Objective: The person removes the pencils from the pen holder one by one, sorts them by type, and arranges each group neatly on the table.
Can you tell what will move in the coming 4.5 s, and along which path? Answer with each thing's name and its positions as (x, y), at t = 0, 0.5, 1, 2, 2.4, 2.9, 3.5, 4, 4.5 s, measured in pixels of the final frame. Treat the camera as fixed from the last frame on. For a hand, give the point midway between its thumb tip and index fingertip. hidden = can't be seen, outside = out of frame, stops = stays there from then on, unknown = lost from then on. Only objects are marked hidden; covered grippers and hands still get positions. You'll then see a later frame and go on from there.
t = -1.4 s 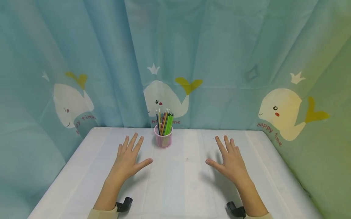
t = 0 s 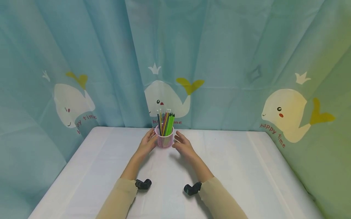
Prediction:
pink pen holder: (165, 138) (165, 139) (167, 142) (174, 153) (176, 157) (178, 162) stops
left hand: (155, 132) (158, 133) (162, 138) (167, 152) (169, 157) (170, 160) (175, 157) stops
right hand: (175, 139) (172, 139) (174, 142) (181, 153) (184, 157) (186, 160) (186, 147) (185, 148) (188, 146)

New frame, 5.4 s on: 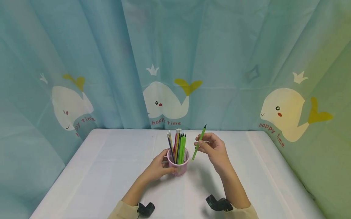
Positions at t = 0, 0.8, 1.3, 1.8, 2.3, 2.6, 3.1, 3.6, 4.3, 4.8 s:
green pencil: (199, 142) (203, 147) (203, 153) (202, 156) (202, 157) (202, 159) (202, 160) (201, 166) stops
right hand: (199, 140) (202, 142) (202, 147) (201, 149) (202, 151) (201, 152) (201, 154) (200, 156) (197, 151) (190, 145)

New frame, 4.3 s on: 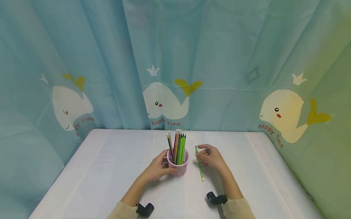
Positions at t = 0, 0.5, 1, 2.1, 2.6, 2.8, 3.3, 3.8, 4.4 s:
green pencil: hidden hidden (184, 151) (184, 153) (185, 153) (186, 152) (189, 150) (192, 147) (198, 144)
right hand: (197, 152) (190, 146) (185, 148) (185, 153) (186, 152) (187, 151) (190, 149) (193, 146) (200, 142)

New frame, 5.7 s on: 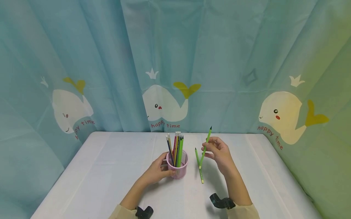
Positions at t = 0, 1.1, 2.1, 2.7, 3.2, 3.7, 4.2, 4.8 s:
green pencil: (205, 148) (206, 155) (205, 164) (201, 168) stops
right hand: (206, 143) (205, 150) (203, 158) (203, 159) (202, 155) (194, 151) (186, 152) (179, 155)

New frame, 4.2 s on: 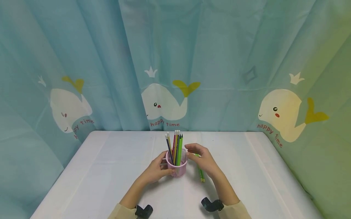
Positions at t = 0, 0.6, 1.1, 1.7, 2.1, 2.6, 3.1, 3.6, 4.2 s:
green pencil: hidden (181, 151) (183, 152) (186, 149) (187, 147) (189, 145) (196, 144) (198, 148) (201, 150)
right hand: (185, 151) (179, 154) (182, 151) (185, 149) (187, 146) (192, 141) (198, 138) (199, 141) (203, 141)

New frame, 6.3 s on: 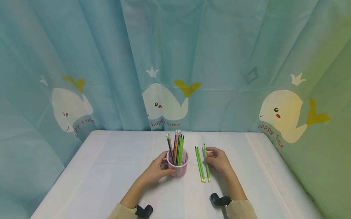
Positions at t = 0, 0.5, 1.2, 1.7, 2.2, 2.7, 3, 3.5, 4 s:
green pencil: (207, 162) (205, 164) (204, 169) stops
green pencil: hidden hidden hidden hidden (182, 151) (184, 150) (186, 148) (190, 145) (195, 145)
right hand: (205, 154) (204, 156) (199, 149) (184, 147) (182, 148) (184, 147) (187, 143) (193, 139) (196, 137)

